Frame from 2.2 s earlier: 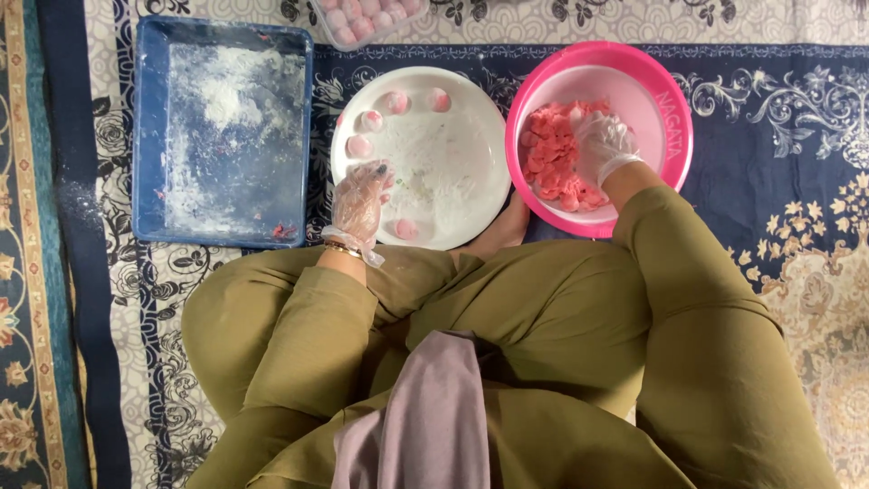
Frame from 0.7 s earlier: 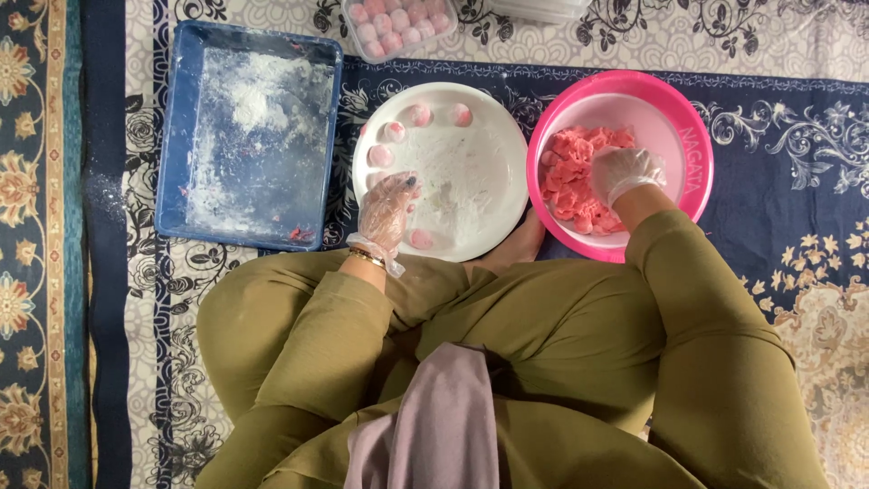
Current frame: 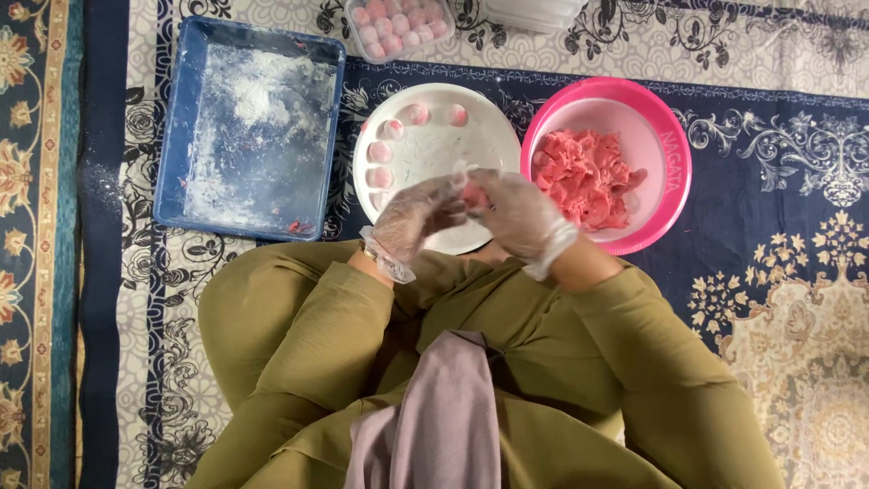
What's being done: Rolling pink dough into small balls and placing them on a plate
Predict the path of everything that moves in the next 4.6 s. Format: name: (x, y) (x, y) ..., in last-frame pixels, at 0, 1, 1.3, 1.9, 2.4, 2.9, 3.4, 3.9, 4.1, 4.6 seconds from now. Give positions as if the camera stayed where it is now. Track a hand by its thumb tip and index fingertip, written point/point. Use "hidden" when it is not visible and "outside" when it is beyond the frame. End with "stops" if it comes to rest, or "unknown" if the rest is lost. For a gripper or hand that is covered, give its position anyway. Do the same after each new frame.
small piece of pink dough: (474, 197) (439, 210) (459, 187) (445, 209) (451, 209) (460, 196) (456, 193) (450, 198) (450, 191) (459, 193)
left hand: (451, 185)/(457, 176) (440, 184)/(453, 190) (449, 225)/(440, 228) (431, 188)/(433, 199) (457, 217)/(457, 215) (455, 209)/(456, 214) (457, 196)/(464, 187) (452, 204)/(450, 215) (442, 204)/(446, 208) (454, 194)/(459, 215)
right hand: (476, 213)/(470, 177) (446, 212)/(453, 191) (468, 242)/(492, 244) (434, 227)/(434, 176) (450, 212)/(444, 202) (447, 197)/(452, 176) (444, 201)/(441, 182) (457, 190)/(462, 199) (437, 199)/(441, 189) (452, 191)/(456, 185)

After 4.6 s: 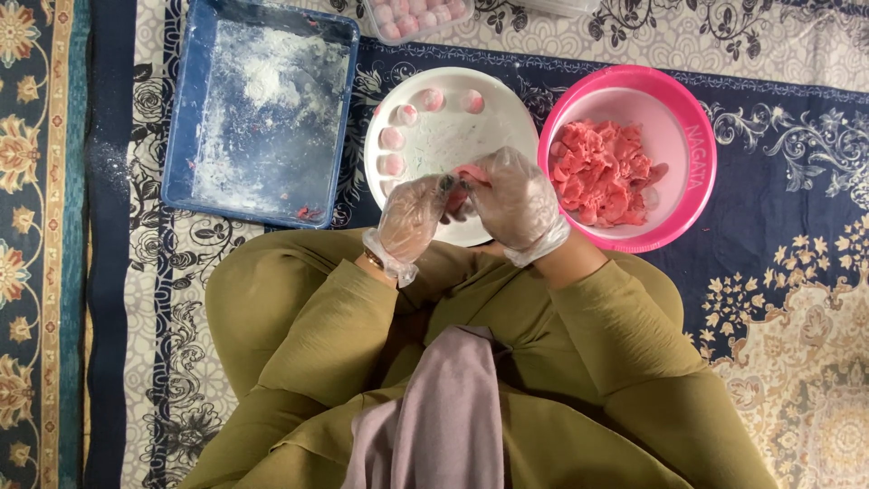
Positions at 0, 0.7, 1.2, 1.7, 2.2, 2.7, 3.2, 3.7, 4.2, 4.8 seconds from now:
left hand: (462, 182)/(466, 204) (440, 176)/(448, 192) (460, 203)/(462, 204) (464, 195)/(467, 202) (427, 194)/(433, 190) (461, 202)/(461, 198) (431, 205)/(440, 193) (444, 193)/(446, 193) (477, 202)/(468, 188) (449, 193)/(448, 176)
right hand: (459, 179)/(463, 172) (447, 189)/(451, 159) (435, 196)/(435, 182) (459, 180)/(469, 186) (442, 195)/(447, 176) (443, 187)/(443, 177) (458, 190)/(458, 166) (443, 200)/(443, 178) (458, 183)/(456, 172) (452, 205)/(452, 175)

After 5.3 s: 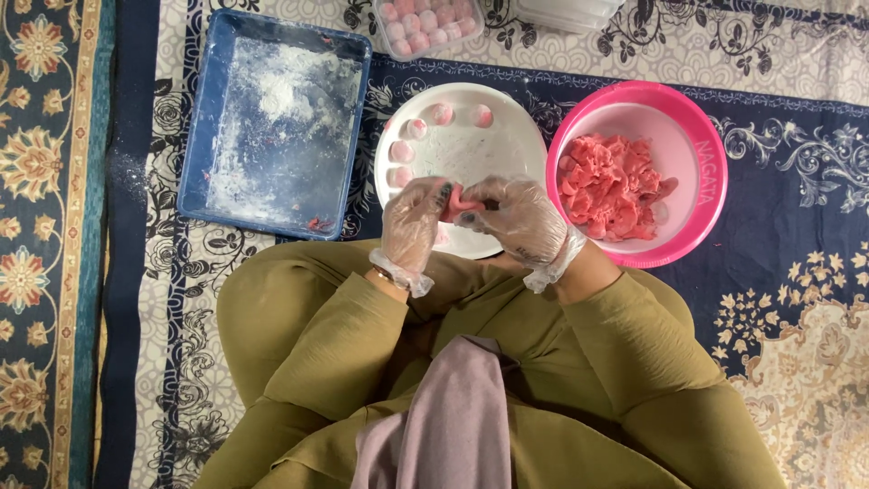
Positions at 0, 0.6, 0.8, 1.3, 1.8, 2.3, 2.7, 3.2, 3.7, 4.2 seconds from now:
small piece of pink dough: (458, 202) (450, 188) (450, 199) (462, 196) (465, 195) (461, 198) (471, 179) (454, 189) (440, 195) (457, 196)
left hand: (453, 182)/(450, 186) (473, 196)/(463, 183) (461, 183)/(463, 198) (463, 196)/(458, 186) (465, 201)/(452, 172) (463, 195)/(466, 193) (418, 167)/(409, 162) (468, 198)/(455, 175) (451, 188)/(441, 184) (457, 201)/(447, 184)
right hand: (458, 208)/(455, 195) (467, 202)/(458, 174) (463, 202)/(468, 173) (475, 196)/(478, 179) (471, 201)/(475, 175) (475, 202)/(468, 190) (478, 182)/(483, 172) (462, 198)/(472, 176) (451, 213)/(452, 187) (456, 222)/(456, 180)

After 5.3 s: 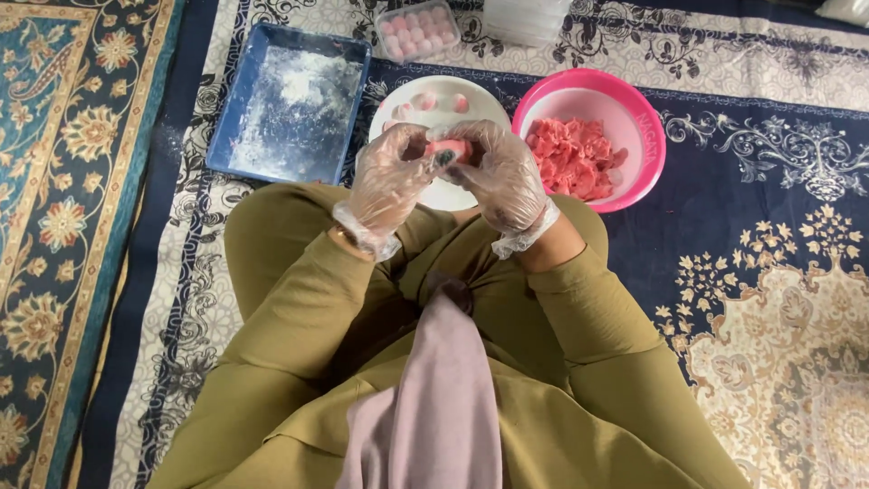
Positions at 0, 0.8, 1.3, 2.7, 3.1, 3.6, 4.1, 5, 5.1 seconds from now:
small piece of pink dough: (449, 151) (436, 184) (446, 191) (433, 174) (427, 176) (430, 178) (434, 173) (435, 197) (441, 187)
left hand: (448, 141)/(440, 143) (435, 173)/(433, 186) (438, 183)/(441, 193) (435, 178)/(429, 171) (436, 169)/(431, 178) (444, 182)/(438, 173) (456, 187)/(451, 167) (467, 198)/(463, 193) (465, 191)/(464, 185)
right hand: (435, 162)/(441, 127) (453, 163)/(433, 155) (441, 178)/(440, 166) (428, 197)/(438, 148) (437, 199)/(443, 160) (449, 181)/(454, 159) (446, 178)/(446, 152) (452, 184)/(451, 185) (459, 174)/(460, 170)

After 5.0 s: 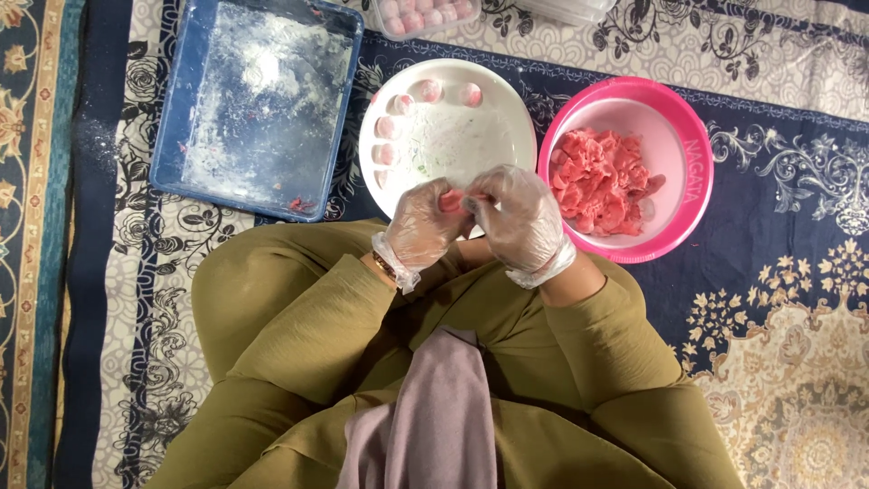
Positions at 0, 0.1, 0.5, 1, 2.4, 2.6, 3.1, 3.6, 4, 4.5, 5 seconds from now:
small piece of pink dough: (454, 201) (461, 191) (448, 177) (455, 190) (455, 191) (458, 207) (462, 215) (459, 203) (469, 195) (450, 175) (451, 178)
left hand: (486, 203)/(482, 197) (487, 197)/(485, 190) (457, 176)/(452, 165) (464, 184)/(471, 178) (464, 190)/(465, 183) (465, 190)/(468, 199) (462, 191)/(463, 195) (465, 191)/(476, 187) (486, 208)/(488, 177) (448, 174)/(449, 162) (464, 178)/(463, 163)
right hand: (473, 189)/(473, 190) (482, 178)/(483, 175) (464, 189)/(461, 160) (453, 199)/(456, 172) (502, 177)/(478, 155) (459, 201)/(452, 175) (468, 194)/(466, 186) (457, 186)/(455, 177) (460, 183)/(460, 210) (457, 195)/(461, 175) (463, 184)/(478, 160)

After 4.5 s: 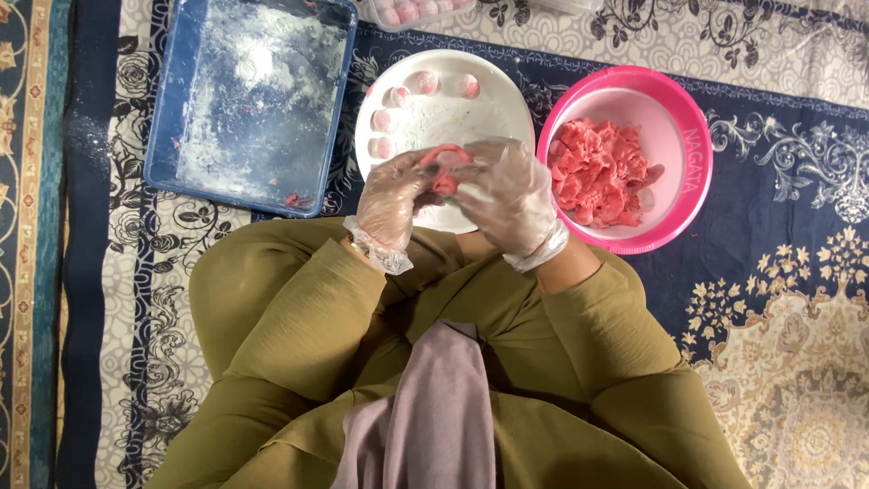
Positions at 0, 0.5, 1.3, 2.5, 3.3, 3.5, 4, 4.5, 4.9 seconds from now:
small piece of pink dough: (445, 167) (446, 170) (472, 183) (451, 183) (457, 199) (465, 201) (479, 197) (446, 172) (455, 196)
left hand: (443, 167)/(445, 154) (460, 170)/(458, 155) (464, 188)/(470, 173) (444, 165)/(444, 164) (455, 176)/(453, 184) (460, 176)/(457, 197) (469, 188)/(465, 192) (472, 181)/(461, 173) (466, 200)/(467, 196)
right hand: (452, 187)/(456, 167) (458, 177)/(473, 151) (475, 165)/(471, 147) (443, 192)/(446, 159) (438, 206)/(447, 168) (445, 199)/(447, 170) (464, 195)/(471, 180) (452, 192)/(451, 169) (457, 204)/(474, 180)

